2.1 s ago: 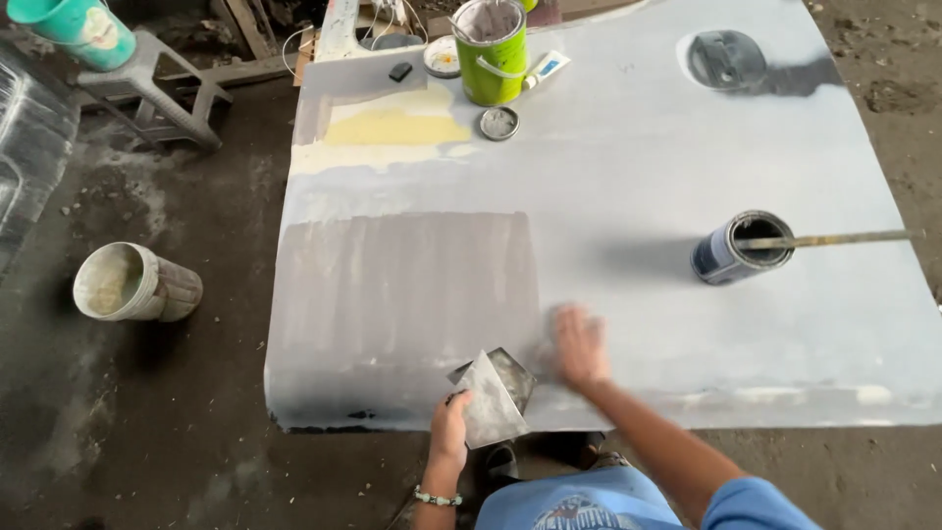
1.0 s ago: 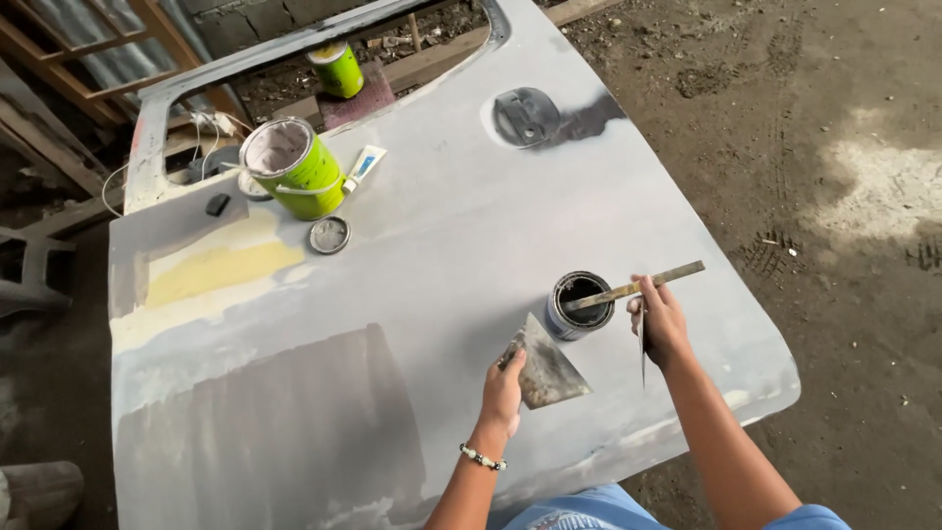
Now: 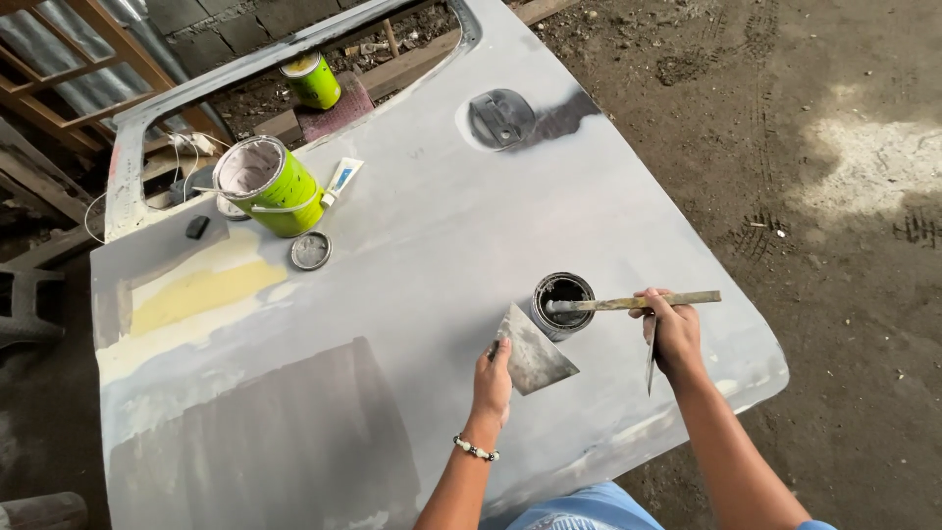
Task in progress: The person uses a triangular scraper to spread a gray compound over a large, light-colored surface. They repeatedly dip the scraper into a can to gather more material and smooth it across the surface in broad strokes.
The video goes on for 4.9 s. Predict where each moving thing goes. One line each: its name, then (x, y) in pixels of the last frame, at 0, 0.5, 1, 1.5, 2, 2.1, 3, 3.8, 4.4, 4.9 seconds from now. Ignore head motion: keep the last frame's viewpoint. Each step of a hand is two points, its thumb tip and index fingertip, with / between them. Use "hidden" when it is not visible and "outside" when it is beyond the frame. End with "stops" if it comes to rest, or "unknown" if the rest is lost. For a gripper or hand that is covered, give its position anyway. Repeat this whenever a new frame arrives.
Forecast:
mottled gray metal scraper: (531, 355) (526, 338) (539, 318) (542, 313) (540, 316) (538, 318) (487, 386) outside outside (391, 489)
dark metal scraper: (652, 356) (682, 366) (666, 416) (670, 448) (675, 415) (674, 406) (614, 474) (418, 480) outside (463, 491)
long flat stirring stick: (634, 302) (656, 295) (636, 333) (634, 353) (654, 322) (654, 317) (613, 303) stops
left hand: (505, 340)/(518, 348) (494, 320)/(510, 315) (502, 299)/(526, 298) (508, 295)/(526, 293) (506, 298)/(524, 298) (503, 299)/(522, 300) (450, 372)/(472, 363) outside outside/(306, 528) (340, 502)/(367, 473)
right hand: (650, 291)/(637, 297) (682, 286)/(666, 291) (657, 337)/(643, 332) (647, 380)/(637, 371) (662, 336)/(655, 327) (660, 328)/(652, 316) (614, 463)/(608, 452) (428, 490)/(423, 461) outside/(449, 508) (481, 497)/(470, 463)

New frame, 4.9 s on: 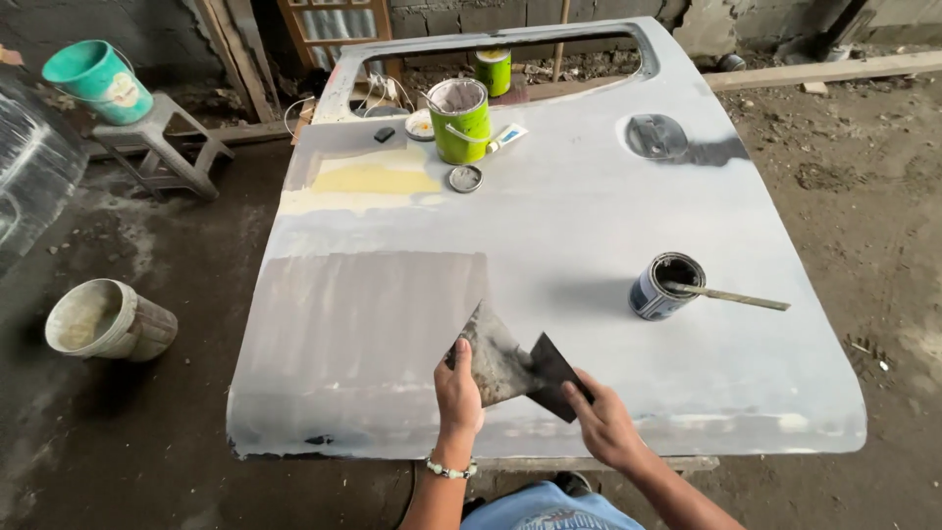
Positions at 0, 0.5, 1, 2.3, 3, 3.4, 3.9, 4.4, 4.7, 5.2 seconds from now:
mottled gray metal scraper: (493, 359) (518, 355) (515, 345) (510, 355) (472, 373) (455, 382) (439, 359) (447, 346) (442, 353) (435, 367)
dark metal scraper: (555, 378) (593, 388) (610, 390) (572, 367) (530, 359) (505, 261) (483, 255) (480, 261) (480, 268) (490, 330)
left hand: (457, 347)/(475, 344) (480, 343)/(497, 337) (477, 340)/(496, 336) (465, 348)/(476, 338) (505, 363)/(499, 338) (435, 369)/(443, 370) (435, 364)/(401, 340) (437, 352)/(427, 323) (430, 358)/(431, 333) (422, 372)/(422, 344)
right hand: (573, 383)/(565, 363) (607, 395)/(599, 389) (625, 379)/(619, 379) (581, 359)/(564, 352) (535, 355)/(526, 351) (518, 272)/(513, 261) (494, 258)/(485, 252) (491, 270)/(481, 259) (492, 277)/(481, 264) (504, 340)/(490, 325)

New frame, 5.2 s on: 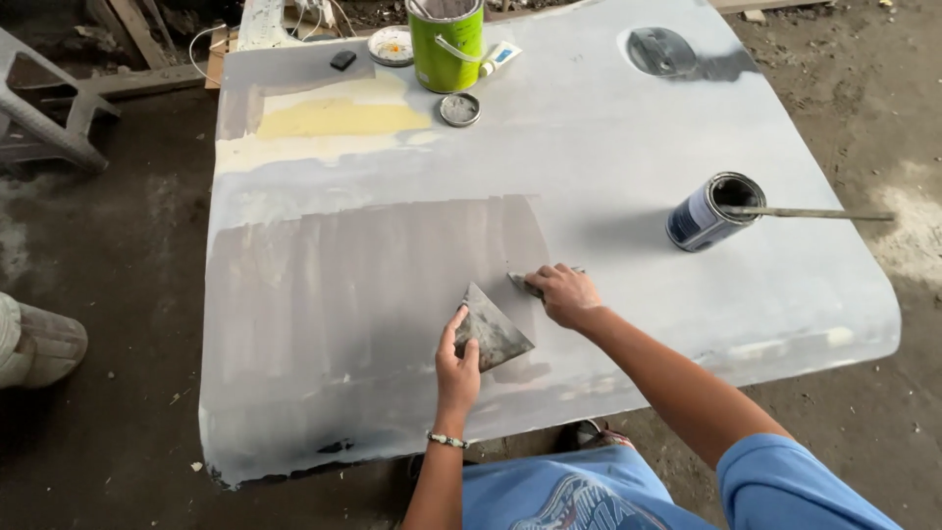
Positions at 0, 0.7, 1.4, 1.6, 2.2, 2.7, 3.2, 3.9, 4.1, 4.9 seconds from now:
mottled gray metal scraper: (487, 333) (479, 339) (477, 335) (474, 336) (473, 338) (466, 348) (519, 338) (527, 334) (527, 337) (531, 344)
dark metal scraper: (530, 284) (549, 365) (501, 201) (493, 205) (512, 304) (537, 388) (551, 205) (529, 201) (533, 224) (581, 346)
left hand: (472, 341)/(466, 309) (467, 347)/(457, 315) (463, 346)/(452, 315) (461, 345)/(450, 315) (458, 346)/(447, 317) (454, 356)/(441, 324) (505, 346)/(489, 317) (516, 344)/(498, 314) (515, 346)/(498, 315) (517, 354)/(502, 318)
right hand: (549, 292)/(529, 278) (562, 377)/(543, 365) (519, 202)/(498, 196) (513, 207)/(494, 201) (531, 311)/(512, 305) (547, 396)/(525, 388) (572, 210)/(548, 203) (550, 202)/(530, 197) (554, 226)/(535, 218) (587, 358)/(569, 341)

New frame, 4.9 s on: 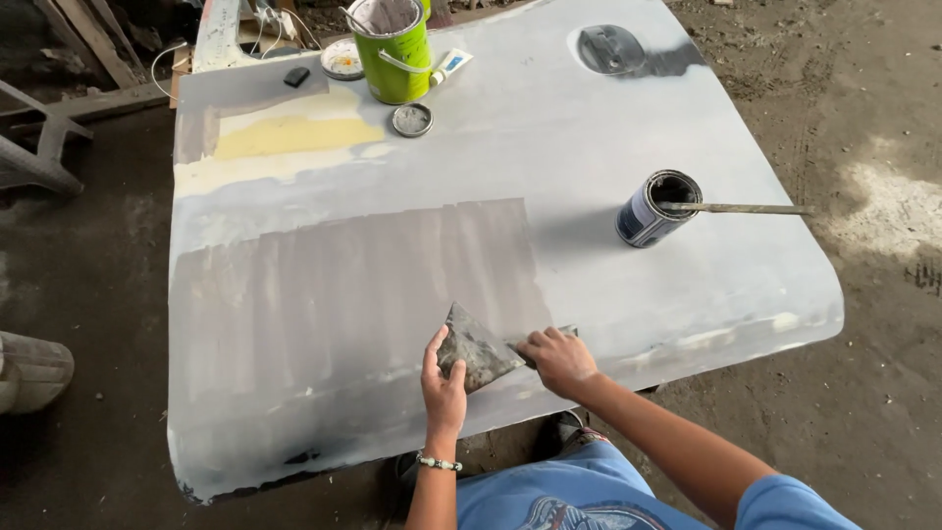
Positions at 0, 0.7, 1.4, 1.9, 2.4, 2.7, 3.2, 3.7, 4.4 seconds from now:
mottled gray metal scraper: (474, 350) (493, 353) (506, 335) (507, 329) (498, 333) (512, 341) (471, 303) (462, 345) (456, 344)
dark metal scraper: (531, 347) (546, 235) (513, 207) (537, 271) (559, 342) (583, 307) (573, 342) (512, 199) (510, 258)
left hand: (461, 361)/(445, 326) (476, 362)/(458, 330) (496, 343)/(478, 317) (493, 337)/(477, 309) (486, 337)/(472, 307) (500, 342)/(480, 319) (462, 310)/(420, 290) (445, 349)/(420, 336) (443, 347)/(419, 332)
right hand: (536, 359)/(520, 344) (563, 241)/(537, 230) (533, 208)/(514, 200) (552, 283)/(533, 268) (571, 357)/(552, 340) (587, 308)/(575, 297) (580, 341)/(570, 332) (530, 204)/(506, 194) (528, 263)/(510, 253)

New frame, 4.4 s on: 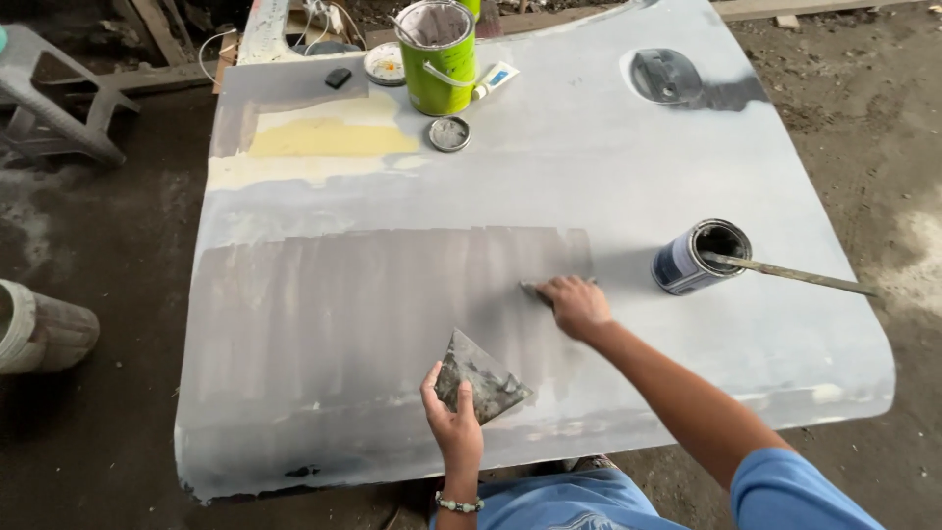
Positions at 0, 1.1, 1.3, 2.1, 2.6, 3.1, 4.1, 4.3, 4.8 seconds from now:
mottled gray metal scraper: (477, 380) (572, 371) (605, 368) (560, 365) (535, 364) (520, 350) (524, 365) (521, 377) (498, 397)
dark metal scraper: (542, 290) (646, 411) (660, 407) (623, 350) (560, 222) (542, 226) (568, 338) (573, 367) (568, 323)
left hand: (464, 382)/(440, 362) (555, 371)/(530, 349) (591, 368)/(565, 348) (614, 393)/(616, 371) (521, 371)/(497, 351) (506, 356)/(489, 336) (506, 372)/(487, 349) (503, 384)/(484, 362) (478, 404)/(456, 384)
right hand: (560, 298)/(542, 284) (656, 416)/(647, 406) (676, 410)/(657, 406) (630, 348)/(615, 346) (572, 225)/(559, 220) (563, 229)/(545, 223) (587, 350)/(570, 334) (587, 381)/(572, 363) (588, 330)/(560, 322)

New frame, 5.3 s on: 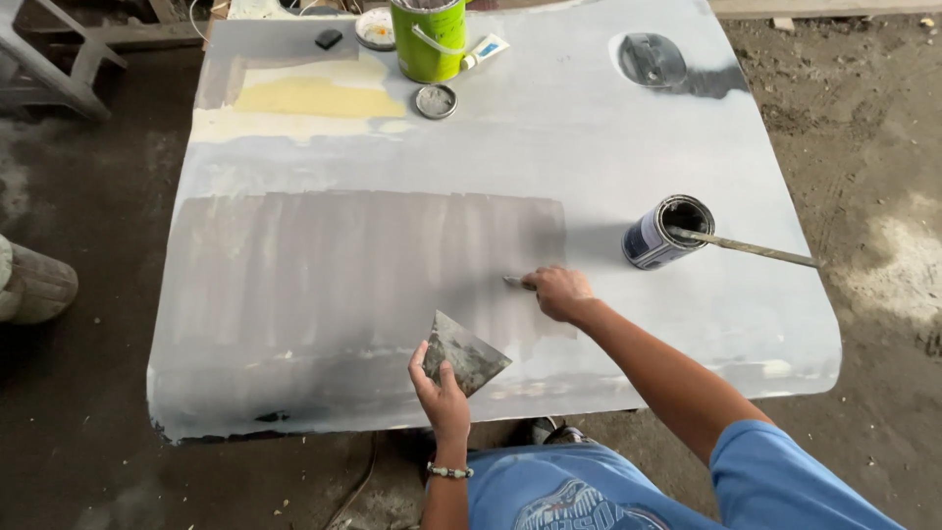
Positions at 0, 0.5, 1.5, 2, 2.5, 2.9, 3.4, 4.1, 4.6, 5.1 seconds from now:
mottled gray metal scraper: (464, 355) (467, 344) (462, 346) (467, 346) (472, 348) (496, 354) (524, 375) (526, 437) (514, 409) (621, 281)
dark metal scraper: (520, 281) (527, 358) (520, 323) (520, 296) (534, 355) (554, 267) (560, 328) (589, 425) (606, 472) (651, 331)
left hand: (444, 365)/(425, 344) (448, 349)/(430, 327) (443, 349)/(427, 327) (447, 349)/(430, 327) (457, 349)/(440, 326) (476, 356)/(460, 335) (505, 377)/(490, 352) (508, 434)/(491, 411) (495, 412)/(474, 388) (604, 295)/(589, 265)
right hand: (544, 290)/(525, 282) (544, 367)/(524, 345) (541, 326)/(525, 317) (545, 299)/(527, 294) (557, 360)/(537, 353) (582, 271)/(558, 262) (586, 335)/(564, 328) (593, 434)/(582, 432) (612, 480)/(598, 467) (662, 377)/(661, 331)

